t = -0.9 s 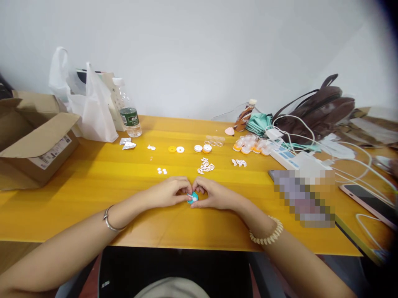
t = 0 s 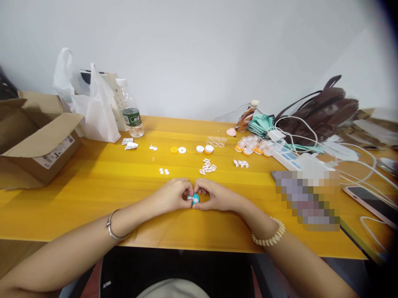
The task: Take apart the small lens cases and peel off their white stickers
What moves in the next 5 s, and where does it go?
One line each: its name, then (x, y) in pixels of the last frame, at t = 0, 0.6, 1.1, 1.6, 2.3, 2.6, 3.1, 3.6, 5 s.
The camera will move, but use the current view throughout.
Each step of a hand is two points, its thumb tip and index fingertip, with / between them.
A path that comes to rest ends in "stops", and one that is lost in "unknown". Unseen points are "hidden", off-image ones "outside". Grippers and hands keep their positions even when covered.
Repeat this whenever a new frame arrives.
small white plastic piece: (190, 198) (191, 197) (192, 196) (190, 197) (169, 174) (163, 166) (164, 167) stops
left hand: (192, 203)/(191, 199) (194, 200)/(188, 198) (192, 197)/(192, 197) (190, 198)/(190, 197) (161, 162)/(161, 163) (163, 164)/(163, 167) (170, 163)/(171, 165) (192, 200)/(196, 199) (195, 195)/(194, 195)

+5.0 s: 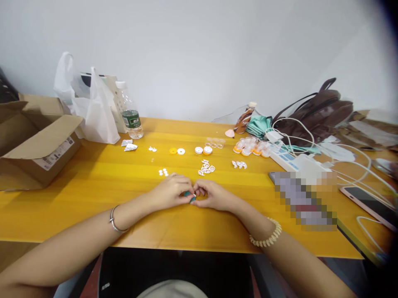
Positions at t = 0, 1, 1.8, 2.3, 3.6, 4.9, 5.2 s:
left hand: (193, 196)/(193, 196) (158, 166)/(160, 168) (159, 173)/(159, 174) (164, 177)/(162, 177) (188, 194)/(186, 195) stops

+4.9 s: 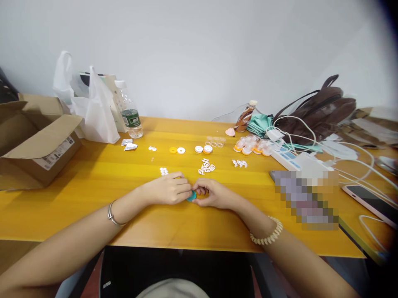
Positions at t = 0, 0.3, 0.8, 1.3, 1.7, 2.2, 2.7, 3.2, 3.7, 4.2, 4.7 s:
teal plastic disc: (192, 196) (192, 195) (192, 195) (192, 196) (190, 195) (190, 194) (190, 194) (189, 194) (183, 175) (173, 149) (173, 149)
left hand: (187, 194)/(188, 194) (188, 195)/(187, 195) (188, 194)/(186, 194) (190, 193)/(189, 193) (183, 175)/(182, 175) (152, 161)/(150, 163) (151, 162)/(144, 166) (186, 201)/(189, 191) (183, 180)/(184, 170) (174, 150)/(174, 143) (190, 205)/(196, 192)
right hand: (196, 200)/(195, 195) (196, 200)/(195, 195) (196, 200)/(194, 194) (195, 200)/(195, 194) (195, 200)/(192, 194) (196, 200)/(191, 194) (195, 200)/(191, 193) (193, 200)/(193, 192) (207, 187)/(211, 186) (216, 190)/(221, 186) (236, 152)/(240, 152)

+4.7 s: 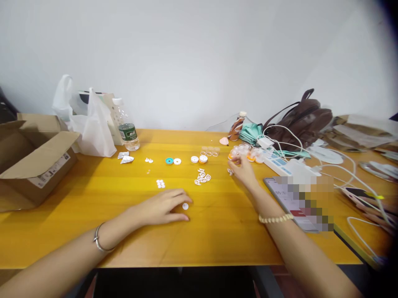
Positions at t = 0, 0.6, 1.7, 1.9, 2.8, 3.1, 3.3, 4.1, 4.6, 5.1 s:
small white hub disc: (185, 206) (182, 209) (146, 160) stops
white round case base: hidden (241, 156) (192, 195) (192, 195) (192, 195) (192, 195) (192, 191) (192, 197) stops
clear domed case lid: hidden (242, 153) (193, 191) (193, 191) (193, 191) (193, 190) (193, 187) (193, 195) stops
left hand: (186, 218)/(192, 204) (184, 211)/(187, 215) (146, 161)/(146, 160) (143, 160)/(145, 159) (144, 177)/(149, 180) (150, 173)/(155, 174) (180, 198)/(180, 186) (191, 207)/(186, 199) (190, 209)/(190, 199) (190, 209)/(189, 198)
right hand: (229, 161)/(233, 161) (238, 156)/(241, 152) (194, 197)/(191, 189) (195, 197)/(191, 189) (194, 198)/(191, 189) (194, 197)/(191, 187) (191, 194)/(193, 186) (185, 198)/(191, 195) (190, 205)/(184, 193) (189, 206)/(186, 189)

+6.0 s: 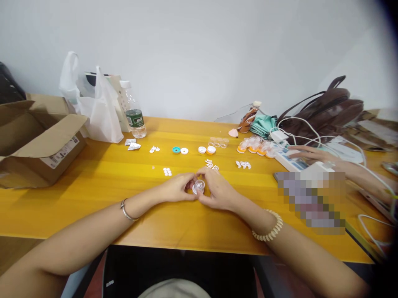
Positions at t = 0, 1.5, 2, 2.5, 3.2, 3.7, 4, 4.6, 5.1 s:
clear domed case lid: (199, 186) (198, 185) (201, 140) (206, 139) stops
white patterned insert: hidden hidden (197, 187) (197, 188) (197, 187) (197, 188) (198, 188) (196, 174) (197, 182)
left hand: (197, 197)/(196, 188) (198, 188)/(206, 182) (203, 144)/(202, 137) (205, 142)/(207, 137) (197, 180)/(203, 176) (198, 191)/(202, 188) (198, 189)/(202, 189) (199, 180)/(195, 175) (196, 187)/(200, 180)
right hand: (197, 191)/(197, 177) (193, 197)/(193, 184) (193, 198)/(199, 188) (193, 199)/(199, 188) (194, 200)/(197, 187) (196, 197)/(200, 191) (197, 197)/(200, 191) (196, 201)/(198, 188) (203, 178)/(201, 185)

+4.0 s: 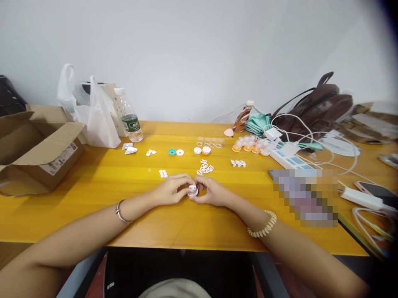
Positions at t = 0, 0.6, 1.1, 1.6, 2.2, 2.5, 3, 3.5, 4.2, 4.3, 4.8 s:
white patterned insert: (193, 188) (189, 175) (191, 182) (194, 185) (194, 182) (193, 179) (197, 183) (198, 182) (198, 181) (195, 179) (195, 176)
left hand: (192, 189)/(196, 188) (192, 180)/(189, 176) (191, 187)/(194, 180) (192, 187)/(194, 183) (192, 186)/(195, 179) (190, 185)/(194, 177) (190, 186)/(199, 178) (190, 185)/(201, 178) (190, 186)/(199, 177) (191, 184)/(197, 175) (194, 181)/(196, 176)
right hand: (192, 197)/(195, 191) (191, 201)/(193, 188) (196, 178)/(194, 185) (195, 183)/(188, 184) (197, 180)/(189, 181) (198, 180)/(191, 179) (198, 184)/(191, 182) (198, 184)/(191, 181) (197, 181)/(192, 181) (198, 178)/(193, 180) (199, 183)/(196, 170)

